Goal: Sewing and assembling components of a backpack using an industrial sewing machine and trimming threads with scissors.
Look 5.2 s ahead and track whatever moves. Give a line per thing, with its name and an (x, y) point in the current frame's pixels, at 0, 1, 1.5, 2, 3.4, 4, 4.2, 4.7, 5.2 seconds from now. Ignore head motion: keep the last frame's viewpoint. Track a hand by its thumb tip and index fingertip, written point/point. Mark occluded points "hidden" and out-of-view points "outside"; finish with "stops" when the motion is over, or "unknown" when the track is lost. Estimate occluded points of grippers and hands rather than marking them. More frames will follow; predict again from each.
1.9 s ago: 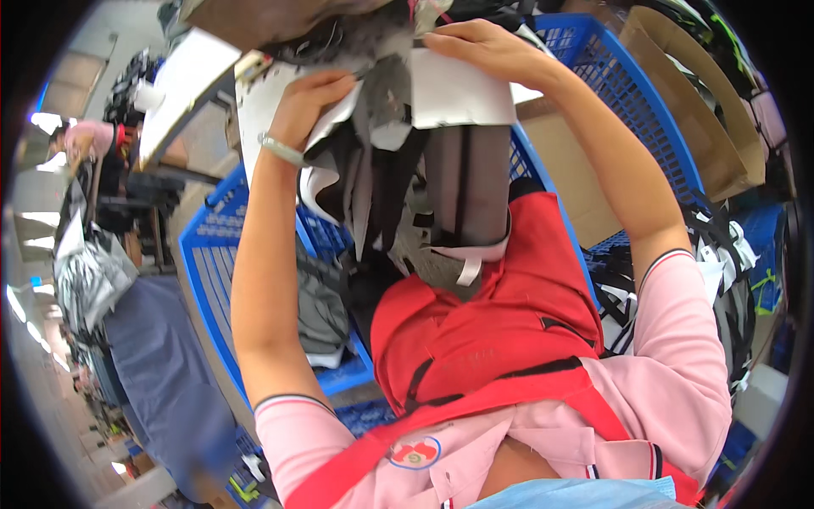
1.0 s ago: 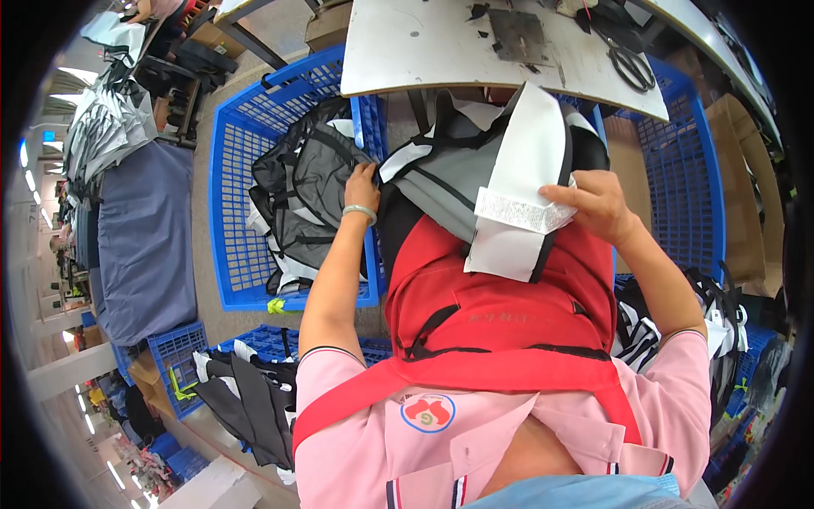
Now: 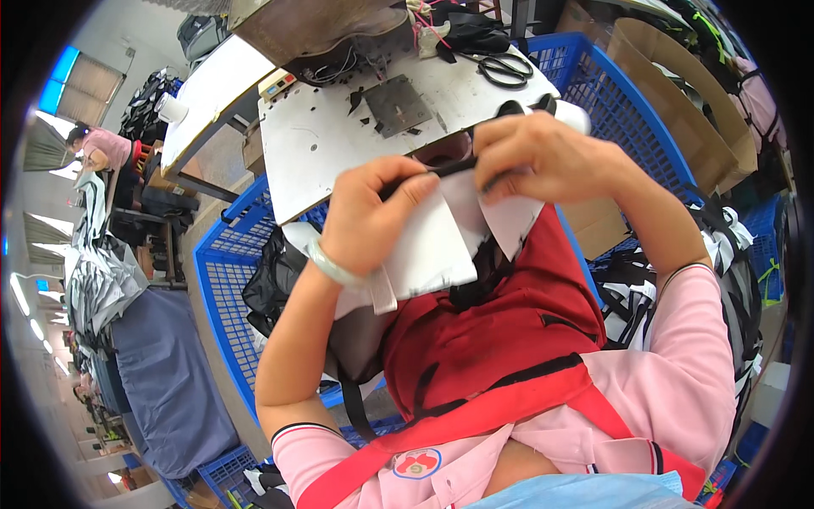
gray backpack panel with black straps and white edging: (509, 216) (480, 145) (500, 149) (603, 219) (716, 355) stops
gray backpack panel with black straps and white edging: (375, 299) (356, 196) (347, 233) (425, 279) (334, 301) (382, 306) (348, 311) (392, 328) (465, 377)
left hand: (430, 183)/(426, 184) (379, 95)/(381, 94) (351, 125)/(352, 115) (451, 211)/(447, 178) (431, 271)/(432, 254) (349, 299)/(348, 294) (415, 296)/(409, 291) outside unknown
right hand: (498, 203)/(488, 188) (421, 96)/(411, 76) (472, 103)/(469, 88) (642, 165)/(638, 131) (779, 266)/(777, 251) (392, 267)/(390, 254) (346, 280)/(359, 264) (371, 332)/(374, 320) (424, 360)/(433, 338)

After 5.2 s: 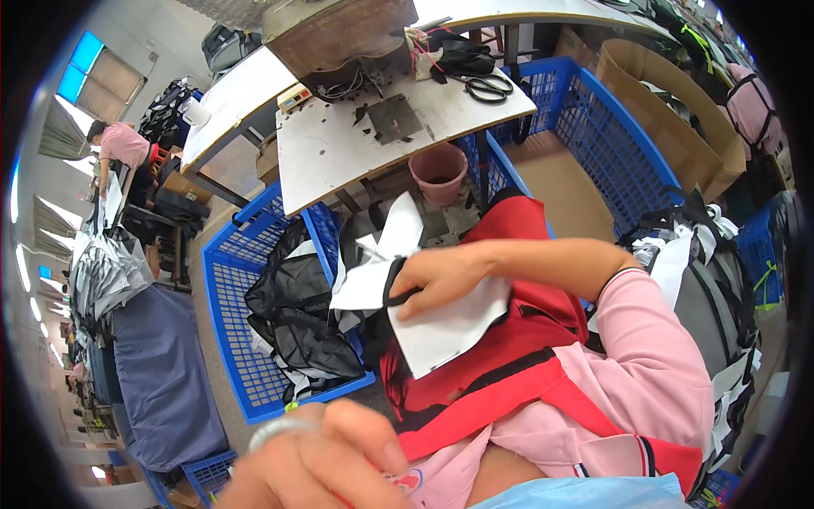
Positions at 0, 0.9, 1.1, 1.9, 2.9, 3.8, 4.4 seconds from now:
gray backpack panel with black straps and white edging: (426, 299) (451, 207) (443, 206) (420, 138) (401, 215) (399, 252) (439, 220)
gray backpack panel with black straps and white edging: (295, 312) (295, 312) (295, 312) (295, 312) (295, 312) (295, 312) (340, 249)
left hand: outside (425, 257)/(429, 238) (426, 282)/(422, 269) (383, 110)/(386, 112) (451, 184)/(453, 174) (356, 314)/(345, 298) (371, 246)/(366, 241)
right hand: (402, 320)/(413, 307) (456, 273)/(459, 259) (460, 277)/(463, 264) (409, 103)/(416, 107) (466, 183)/(453, 179) (484, 187)/(466, 186) (493, 230)/(496, 218)

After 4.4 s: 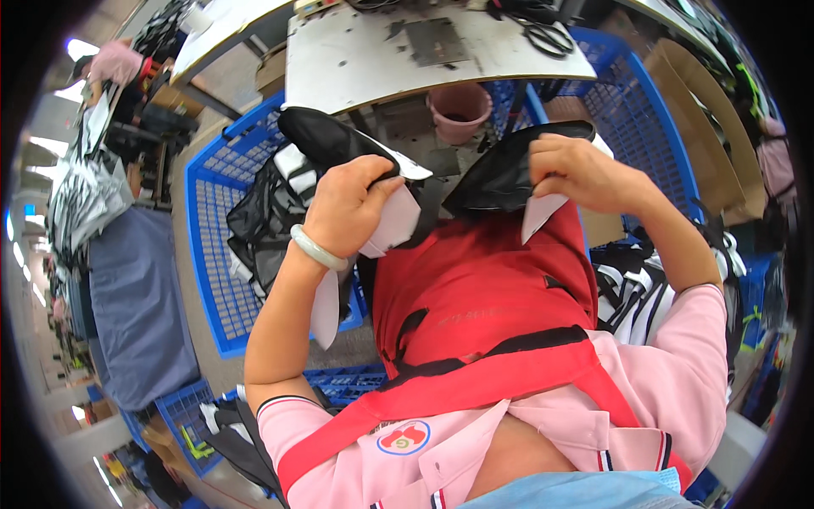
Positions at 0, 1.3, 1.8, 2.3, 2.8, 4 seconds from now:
gray backpack panel with black straps and white edging: (515, 178) (489, 120) (496, 108) (488, 98) (596, 132) (656, 342)
gray backpack panel with black straps and white edging: (350, 178) (375, 118) (377, 111) (369, 106) (387, 227) (402, 236)
left hand: (396, 182)/(389, 176) (431, 30)/(427, 32) (428, 23)/(423, 24) (400, 17)/(397, 16) (414, 197)/(413, 195) (420, 206)/(416, 205)
right hand: (542, 196)/(548, 183) (470, 34)/(481, 27) (463, 28)/(472, 22) (463, 12)/(480, 11) (650, 91)/(650, 82) (693, 393)/(697, 398)

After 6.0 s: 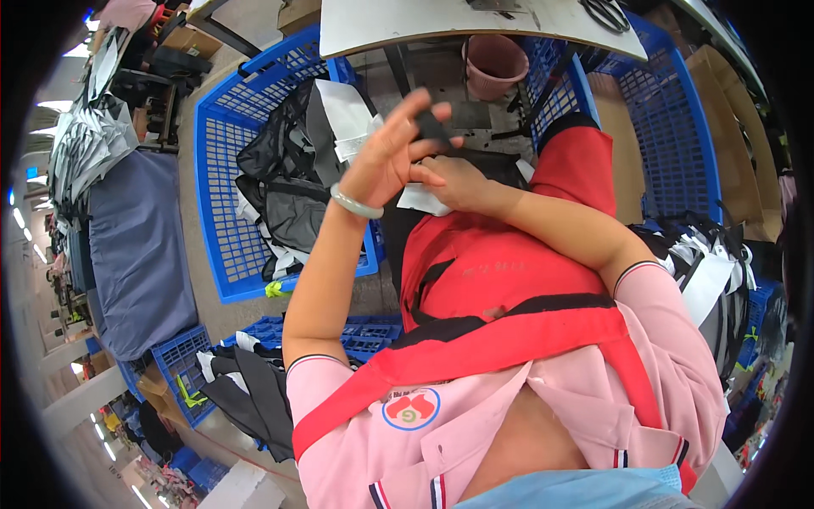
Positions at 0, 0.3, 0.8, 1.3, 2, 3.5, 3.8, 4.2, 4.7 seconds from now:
gray backpack panel with black straps and white edging: (382, 159) (422, 178) (524, 155) (516, 70) (508, 43) (482, 137) (467, 128) (537, 131) (613, 137)
gray backpack panel with black straps and white edging: (286, 185) (286, 185) (286, 185) (286, 185) (286, 185) (286, 185) (293, 147) (358, 104) hidden
left hand: (405, 139)/(416, 113) (430, 191)/(432, 191) (516, 236)/(523, 222) (496, 27)/(495, 30) outside (368, 165)/(365, 158) (361, 177)/(357, 166) (396, 139)/(383, 137) (522, 70)/(523, 57)
right hand: (425, 186)/(418, 179) (455, 208)/(445, 198) (576, 241)/(567, 226) (547, 34)/(541, 37) outside (553, 138)/(538, 115) (553, 124)/(538, 109) (577, 113)/(567, 97) (615, 121)/(610, 103)

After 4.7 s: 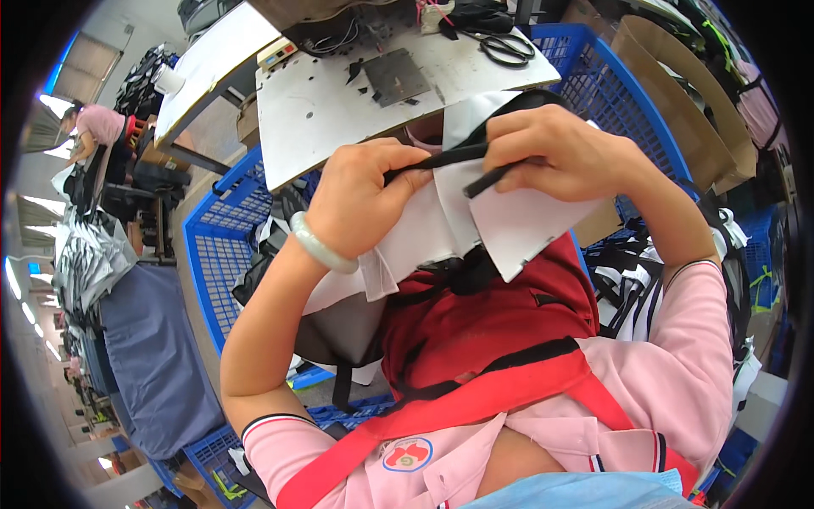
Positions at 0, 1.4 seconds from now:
gray backpack panel with black straps and white edging: (515, 210) (464, 127)
gray backpack panel with black straps and white edging: (369, 280) (353, 144)
left hand: (419, 178)/(420, 162) (379, 58)/(382, 59)
right hand: (514, 192)/(505, 177) (430, 58)/(431, 47)

